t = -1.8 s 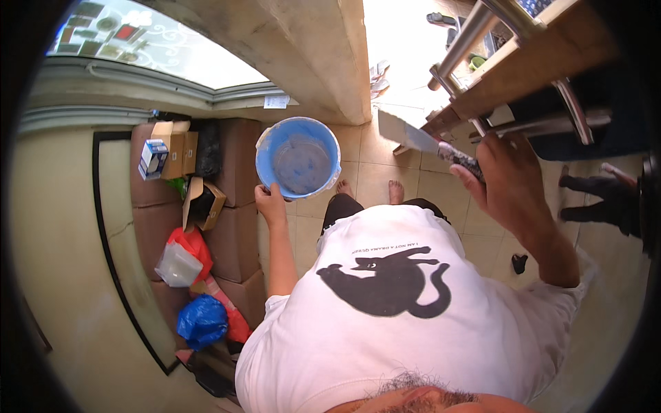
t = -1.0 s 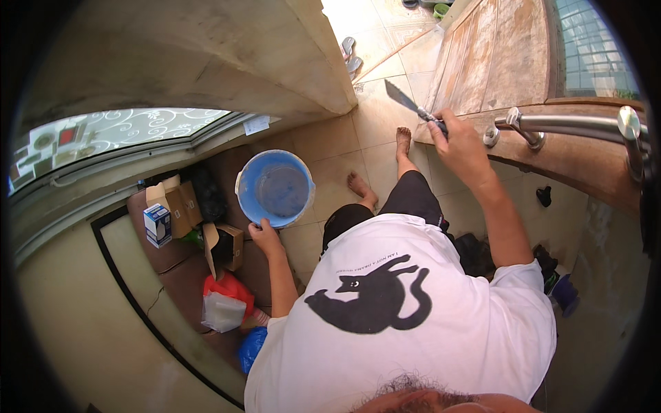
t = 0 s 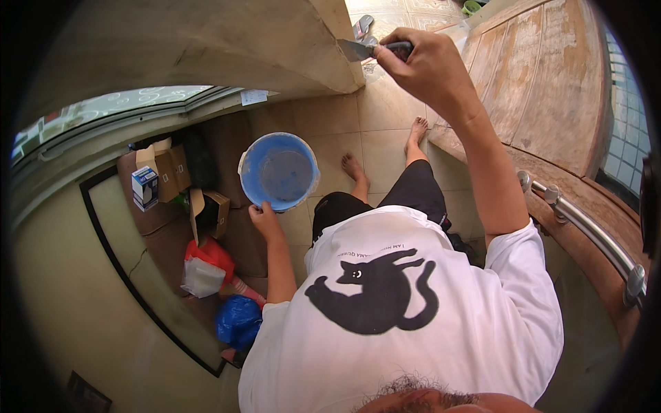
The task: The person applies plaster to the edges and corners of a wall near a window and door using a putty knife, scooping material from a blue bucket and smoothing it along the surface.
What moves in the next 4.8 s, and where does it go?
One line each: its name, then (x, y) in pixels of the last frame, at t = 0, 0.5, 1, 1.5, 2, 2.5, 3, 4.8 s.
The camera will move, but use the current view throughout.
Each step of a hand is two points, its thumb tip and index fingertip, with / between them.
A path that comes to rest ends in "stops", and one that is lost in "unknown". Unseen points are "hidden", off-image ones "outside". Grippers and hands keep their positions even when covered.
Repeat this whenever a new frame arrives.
putty knife: (372, 51) (360, 45) (367, 45) (368, 53) (379, 95) (366, 89) (366, 89) (361, 83)
left hand: (265, 202)/(264, 206) (266, 211)/(265, 215) (261, 208)/(260, 212) (262, 197)/(260, 202) (261, 201)/(259, 206) (263, 196)/(261, 201) (266, 187)/(263, 191) (267, 195)/(265, 198)
right hand: (380, 49)/(388, 46) (360, 40)/(370, 41) (371, 37)/(376, 45) (371, 53)/(378, 58) (388, 113)/(386, 101) (375, 105)/(372, 91) (376, 104)/(374, 92) (369, 106)/(370, 99)

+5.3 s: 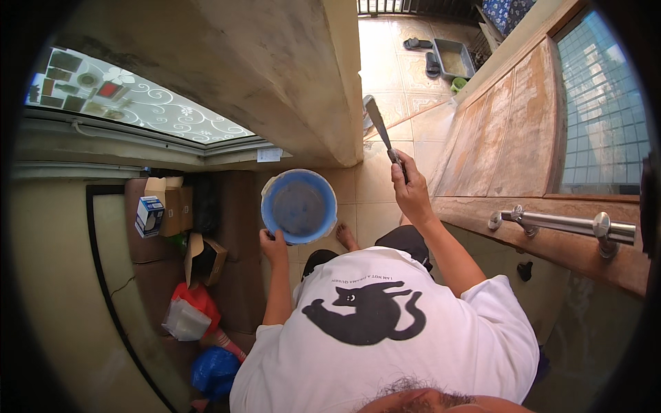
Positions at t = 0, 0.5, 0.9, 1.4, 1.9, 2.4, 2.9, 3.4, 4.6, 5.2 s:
blue bucket: (299, 206) (295, 210) (295, 208) (286, 218) (290, 221) (294, 213) (301, 206) (297, 205) (283, 218) (278, 220)
putty knife: (385, 137) (374, 91) (382, 109) (366, 117) (350, 109) (353, 110) (373, 104) (354, 48) (307, 10) (304, 10)
left hand: (277, 230)/(274, 233) (275, 232)/(272, 235) (274, 231)/(271, 234) (268, 242)/(266, 247) (270, 244)/(268, 248) (274, 237)/(271, 240) (280, 230)/(277, 233) (281, 228)/(279, 232) (270, 241)/(268, 244) (266, 243)/(264, 245)
right hand: (394, 165)/(395, 152) (393, 120)/(389, 98) (397, 138)/(394, 122) (387, 137)/(382, 126) (369, 124)/(365, 110) (372, 127)/(366, 114) (397, 131)/(388, 118) (372, 101)/(377, 67) (309, 52)/(325, 23) (306, 58)/(317, 30)

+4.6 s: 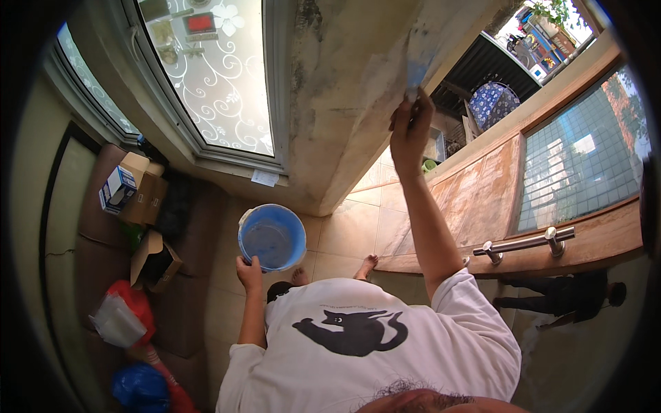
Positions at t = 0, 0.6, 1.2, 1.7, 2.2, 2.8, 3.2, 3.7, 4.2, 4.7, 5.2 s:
blue bucket: (272, 237) (267, 238) (264, 242) (266, 242) (272, 235) (278, 242) (261, 242) (251, 246) (256, 245) (261, 245) (267, 242)
putty knife: (414, 77) (412, 76) (384, 126) (359, 155) (298, 227) (296, 232) (287, 237) (275, 237) (281, 237) (286, 237) (291, 236)
left hand: (253, 256)/(249, 260) (250, 257)/(246, 260) (248, 261)/(244, 265) (248, 262)/(244, 266) (253, 256)/(248, 261) (251, 260)/(246, 264) (239, 265)/(235, 268) (231, 270)/(228, 274) (235, 269)/(230, 272) (241, 269)/(238, 274) (245, 265)/(242, 269)
right hand: (405, 103)/(417, 90) (400, 105)/(409, 91) (378, 150)/(386, 135) (358, 179)/(364, 167) (319, 233)/(318, 227) (304, 220)/(304, 217) (380, 159)/(379, 154) (364, 168)/(364, 161) (362, 162)/(363, 161) (369, 161)/(369, 159) (370, 162)/(369, 159)

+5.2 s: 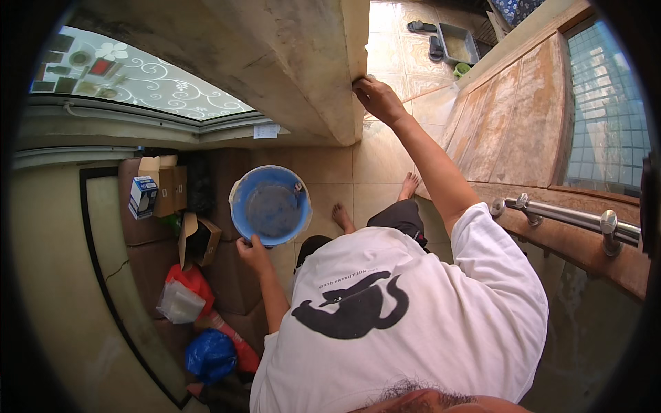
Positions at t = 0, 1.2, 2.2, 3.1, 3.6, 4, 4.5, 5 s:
blue bucket: (270, 205) (279, 193) (280, 204) (273, 202) (274, 193) (272, 187) (275, 193) (300, 222)
putty knife: (294, 192) (306, 181) (304, 189) (296, 189) (299, 183) (295, 181) (301, 183) (330, 212)
wooden door with glass panel: (560, 134) (560, 134) (560, 134) (560, 134) (560, 134) (581, 134) (610, 107) (594, 99)
left hand: (252, 235)/(251, 239) (259, 221)/(256, 225) (267, 233)/(266, 238) (259, 229)/(257, 233) (258, 218)/(254, 222) (254, 209)/(250, 212) (259, 216)/(255, 219) (280, 248)/(276, 251)
right hand: (357, 90)/(355, 86) (354, 95)/(353, 92) (353, 89)/(357, 89) (368, 35)/(362, 28) (388, 3)/outside unknown

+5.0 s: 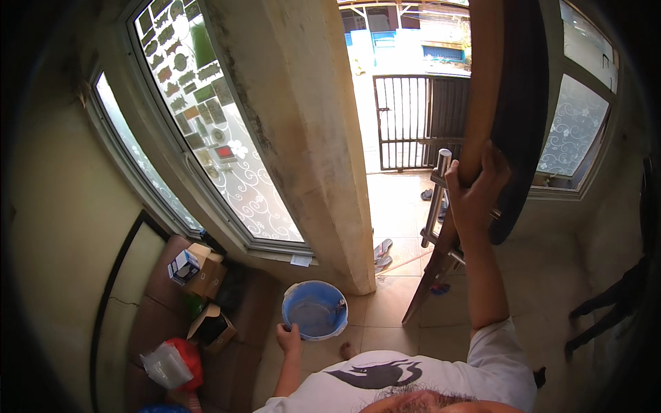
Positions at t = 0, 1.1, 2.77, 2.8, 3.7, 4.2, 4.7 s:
blue bucket: (314, 310) (314, 311) (299, 286) (299, 285) (289, 292) (293, 284) (294, 282)
putty knife: (338, 307) (340, 301) (351, 150) (350, 140) (342, 39) (346, 69) (349, 94)
wooden door with glass panel: (475, 165) (436, 144) stops
left hand: (293, 324)/(289, 327) (294, 333)/(292, 337) (274, 305)/(274, 309) (274, 305)/(274, 310) (264, 313)/(265, 317) (268, 302)/(268, 306) (268, 300)/(268, 304)
right hand: (458, 163)/(486, 142) (353, 263)/(352, 253) (367, 178)/(363, 167) (366, 169)/(362, 158) (357, 56)/(353, 52) (362, 88)/(358, 81) (364, 116)/(360, 108)

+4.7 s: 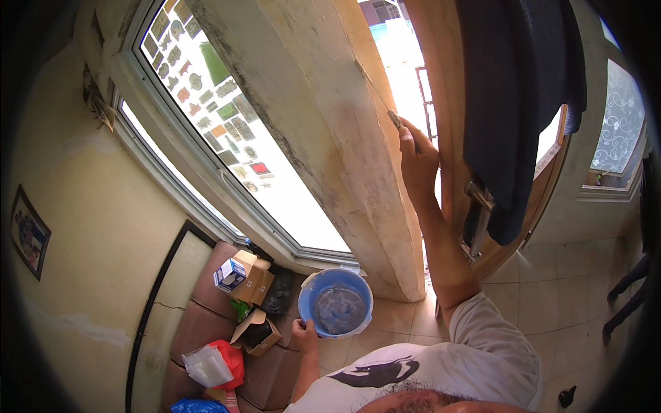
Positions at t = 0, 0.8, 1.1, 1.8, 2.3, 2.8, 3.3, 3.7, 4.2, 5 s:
blue bucket: (336, 303) (336, 304) (336, 306) (334, 307) (333, 310) (332, 309) (331, 311) (326, 312) (331, 310) (331, 312)
putty knife: (385, 105) (375, 107) (337, 49) (338, 91) (298, 41) (348, 112) (283, 31) (350, 128) (321, 64) (334, 45)
left hand: (308, 320)/(308, 324) (312, 323)/(311, 326) (315, 326)/(314, 329) stops
right hand: (406, 132)/(400, 120) (393, 143)/(394, 123) (354, 88)/(353, 59) (348, 130)/(347, 103) (318, 78)/(309, 52) (356, 149)/(355, 124) (301, 68)/(297, 41) (360, 167)/(359, 142) (339, 107)/(333, 79) (350, 92)/(346, 63)

